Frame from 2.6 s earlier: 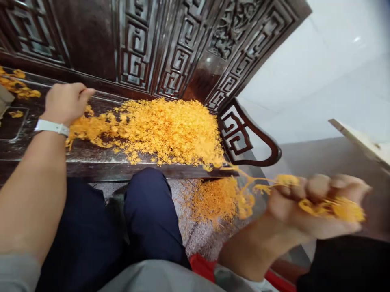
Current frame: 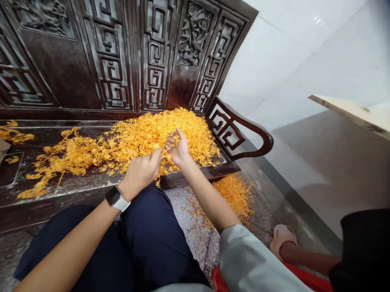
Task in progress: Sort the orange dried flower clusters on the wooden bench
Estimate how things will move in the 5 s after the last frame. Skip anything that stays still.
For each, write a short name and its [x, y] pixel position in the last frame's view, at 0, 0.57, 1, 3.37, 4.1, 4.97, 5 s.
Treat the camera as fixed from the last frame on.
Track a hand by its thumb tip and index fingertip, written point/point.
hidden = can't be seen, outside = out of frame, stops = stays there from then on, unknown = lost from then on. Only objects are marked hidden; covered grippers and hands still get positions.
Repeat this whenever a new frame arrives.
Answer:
orange flower sprig: [163, 156] [167, 164] [153, 164] hidden [138, 148] [153, 149] [147, 152]
left hand: [160, 158]/[158, 153] [150, 161]/[152, 162] [144, 144]/[147, 150] unknown
right hand: [180, 121]/[173, 136] [197, 116]/[199, 129] [182, 110]/[176, 114] [184, 126]/[177, 131] [165, 148]/[167, 160] [177, 177]/[180, 197] [176, 185]/[178, 205]

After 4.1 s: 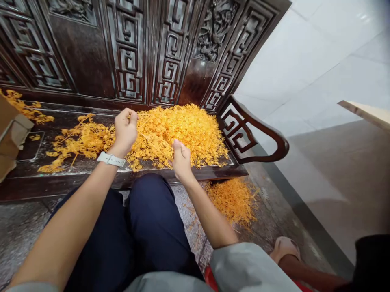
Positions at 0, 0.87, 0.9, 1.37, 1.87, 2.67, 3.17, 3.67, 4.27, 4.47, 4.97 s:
orange flower sprig: [146, 140] [160, 143] [155, 145] [130, 109] [139, 123] [151, 140] [147, 153] [139, 143] [131, 131] [144, 130] [173, 145]
left hand: [139, 114]/[138, 122] [143, 117]/[144, 122] [135, 116]/[138, 120] [122, 103]/[127, 112] unknown
right hand: [173, 141]/[174, 154] [183, 170]/[183, 190] [181, 177]/[181, 197] [181, 133]/[178, 132] [152, 137]/[156, 144] [172, 132]/[168, 142] [159, 164]/[162, 187] [157, 189]/[154, 192] [144, 135]/[151, 142] [163, 134]/[171, 142] [193, 120]/[190, 122]

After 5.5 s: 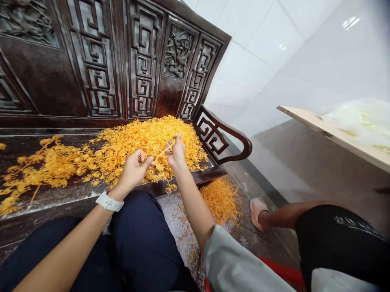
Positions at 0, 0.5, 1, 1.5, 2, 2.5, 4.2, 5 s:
orange flower sprig: [161, 157] [162, 159] [145, 166] [141, 151] [145, 152] [105, 127] hidden [91, 137]
left hand: [155, 158]/[142, 162] [147, 169]/[148, 172] [124, 162]/[130, 168] [119, 157]/[128, 162] [128, 156]/[138, 158] [120, 145]/[116, 153] unknown
right hand: [180, 128]/[175, 138] [168, 127]/[175, 137] [176, 106]/[185, 117] [137, 127]/[148, 139] [154, 131]/[160, 143] [168, 118]/[169, 114] [105, 244]/[103, 252] [94, 238]/[99, 245]

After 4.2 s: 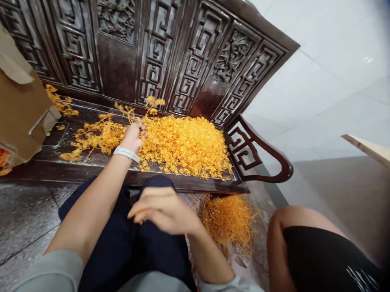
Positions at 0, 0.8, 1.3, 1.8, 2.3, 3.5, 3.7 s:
orange flower sprig: hidden [138, 119] [142, 116] [154, 120] [144, 107] [142, 124] [139, 109]
right hand: [147, 202]/[143, 208] [138, 196]/[136, 204] [204, 130]/[195, 132] [180, 148]/[175, 153] [199, 183]/[184, 177] [187, 197]/[179, 206] unknown

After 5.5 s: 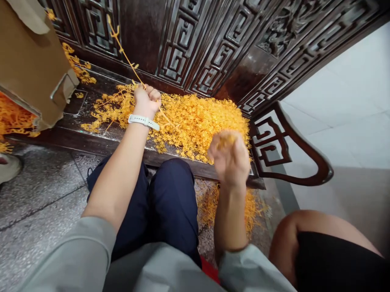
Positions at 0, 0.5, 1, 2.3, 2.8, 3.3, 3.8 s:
orange flower sprig: [135, 73] [156, 83] [136, 58] hidden hidden hidden hidden
left hand: [136, 82]/[140, 92] [158, 102]/[164, 108] [131, 79]/[141, 87] unknown
right hand: [232, 135]/[216, 138] [177, 138]/[182, 130] [236, 251]/[215, 246] [217, 208]/[215, 209] [212, 239]/[230, 232] [189, 241]/[197, 232] [183, 257]/[185, 232]

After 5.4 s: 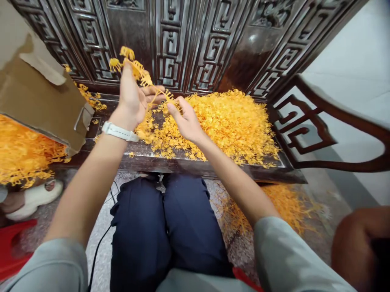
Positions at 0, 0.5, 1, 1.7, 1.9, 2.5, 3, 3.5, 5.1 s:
bunch of orange flower clusters: [140, 77] [141, 113] [127, 96] [142, 92] [137, 99] [135, 95] [121, 88] [145, 90] [183, 129]
left hand: [124, 65]/[146, 75] [120, 87]/[130, 99] [101, 80]/[120, 84] [127, 73]/[143, 88] [127, 82]/[136, 98] [115, 77]/[131, 91] [107, 73]/[116, 84] [139, 78]/[141, 89] [192, 125]/[189, 117]
right hand: [167, 105]/[166, 111] [153, 126]/[160, 139] [153, 179]/[174, 196] [154, 115]/[158, 112] [158, 118]/[162, 126] [159, 136]/[164, 141] [247, 97]/[242, 102] [161, 104]/[159, 117] [197, 100]/[192, 116]

